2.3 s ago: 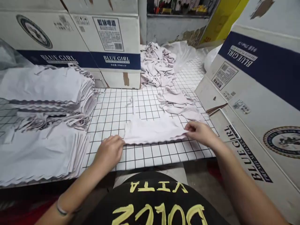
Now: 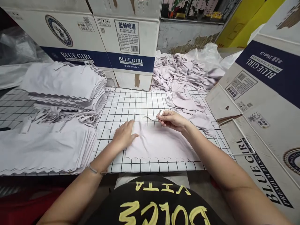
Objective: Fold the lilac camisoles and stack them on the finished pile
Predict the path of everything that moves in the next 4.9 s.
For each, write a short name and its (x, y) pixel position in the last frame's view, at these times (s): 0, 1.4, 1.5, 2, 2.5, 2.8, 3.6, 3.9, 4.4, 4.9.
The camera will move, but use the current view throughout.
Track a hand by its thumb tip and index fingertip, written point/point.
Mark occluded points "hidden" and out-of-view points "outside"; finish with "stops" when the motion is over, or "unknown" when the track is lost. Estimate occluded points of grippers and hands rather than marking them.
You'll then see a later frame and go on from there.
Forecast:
lilac camisole: (160, 143) (155, 145) (155, 145) (154, 146) (149, 143) (151, 146) (151, 144) (156, 146) stops
left hand: (137, 132)/(134, 119) (145, 135)/(143, 137) (145, 135)/(143, 137) (145, 135)/(142, 137) (128, 137)/(121, 126) (176, 114)/(169, 113) (179, 86)/(178, 81) (193, 108)/(199, 108) (185, 113)/(192, 112) (165, 138)/(163, 136)
right hand: (159, 118)/(159, 118) (143, 132)/(149, 129) (145, 132)/(150, 129) (145, 134)/(149, 132) (170, 141)/(169, 135) (162, 157)/(155, 143) (163, 159)/(155, 144) (193, 122)/(184, 117) (183, 126)/(183, 127) (181, 117)/(182, 115)

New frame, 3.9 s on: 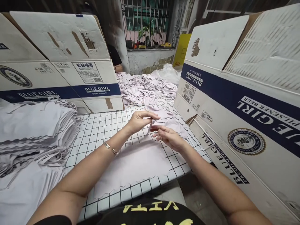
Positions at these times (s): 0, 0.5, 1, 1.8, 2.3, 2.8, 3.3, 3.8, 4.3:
lilac camisole: (133, 165) (126, 171) (126, 165) (123, 168) (121, 168) (122, 165) (128, 167) (40, 164) (40, 164)
lilac camisole: (176, 128) (176, 128) (176, 128) (176, 128) (176, 128) (176, 128) (168, 114) outside hidden
left hand: (154, 120)/(157, 119) (149, 126)/(154, 124) (143, 153)/(142, 151) (146, 154)/(143, 155) (146, 154)/(143, 156) (142, 154)/(139, 153) (105, 170)/(101, 165) unknown
right hand: (157, 132)/(151, 129) (149, 138)/(152, 139) (150, 130)/(152, 127) (147, 152)/(147, 147) (147, 152)/(148, 148) (147, 143)/(150, 141) (176, 99)/(178, 102) unknown

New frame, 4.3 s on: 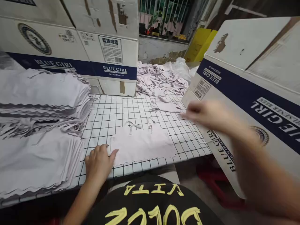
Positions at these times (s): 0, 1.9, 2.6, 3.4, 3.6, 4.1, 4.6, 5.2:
lilac camisole: (166, 104) (166, 104) (170, 105) (178, 98) (179, 93) (153, 112) (149, 116) (136, 127)
left hand: (115, 146)/(108, 145) (114, 106)/(112, 103) (159, 88)/(158, 91) (151, 104)/(151, 106) (138, 103)/(137, 106) (127, 108)/(126, 107) (132, 99)/(138, 98) (119, 117)/(113, 116)

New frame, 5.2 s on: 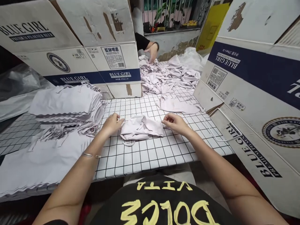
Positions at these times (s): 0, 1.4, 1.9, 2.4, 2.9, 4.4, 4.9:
lilac camisole: (142, 128) (156, 115) (154, 144) (157, 142) (153, 141) (152, 144) (152, 145)
left hand: (126, 119)/(121, 119) (123, 128)/(124, 131) (134, 121)/(131, 124) (137, 111)/(134, 110) (135, 91)/(138, 95) (147, 138)/(146, 140) (146, 138)/(145, 140)
right hand: (161, 121)/(165, 121) (185, 115)/(192, 117) (157, 168)/(150, 145) (151, 165)/(143, 144) (152, 150)/(145, 141) (144, 133)/(148, 134) (145, 135)/(149, 136)

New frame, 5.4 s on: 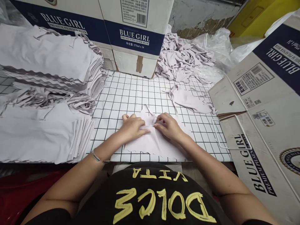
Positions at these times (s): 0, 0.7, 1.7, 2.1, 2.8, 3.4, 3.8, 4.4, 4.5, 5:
lilac camisole: (157, 138) (162, 135) (166, 139) (166, 138) (163, 137) (160, 139) stops
left hand: (150, 129)/(142, 130) (182, 135)/(185, 131) (193, 121)/(199, 121) (188, 112)/(191, 113) (170, 132)/(167, 133) (171, 133)/(168, 133) (172, 133)/(167, 135) (172, 134)/(168, 136) (172, 134)/(168, 136) (170, 133)/(167, 131)
right hand: (156, 125)/(158, 125) (178, 106)/(181, 104) (188, 148)/(180, 144) (183, 145)/(177, 148) (188, 127)/(187, 125) (174, 127)/(175, 122) (172, 129)/(176, 126) (173, 132)/(175, 130) (173, 132)/(174, 130) (176, 129)/(178, 125)

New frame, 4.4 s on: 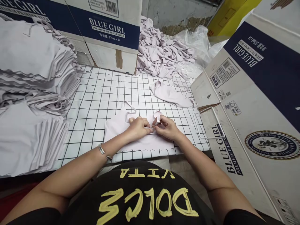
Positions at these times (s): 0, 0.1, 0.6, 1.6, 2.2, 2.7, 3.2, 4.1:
lilac camisole: (141, 136) (141, 136) (140, 135) hidden outside outside outside outside
lilac camisole: (172, 95) (172, 95) (172, 95) (172, 95) (172, 95) (172, 95) (167, 95) (144, 106)
right hand: (155, 128)/(156, 125) (155, 128)/(156, 125) (157, 124)/(159, 121) (67, 34)/(76, 19) outside (43, 149)/(29, 130) (179, 85)/(180, 87) (162, 90)/(157, 87)

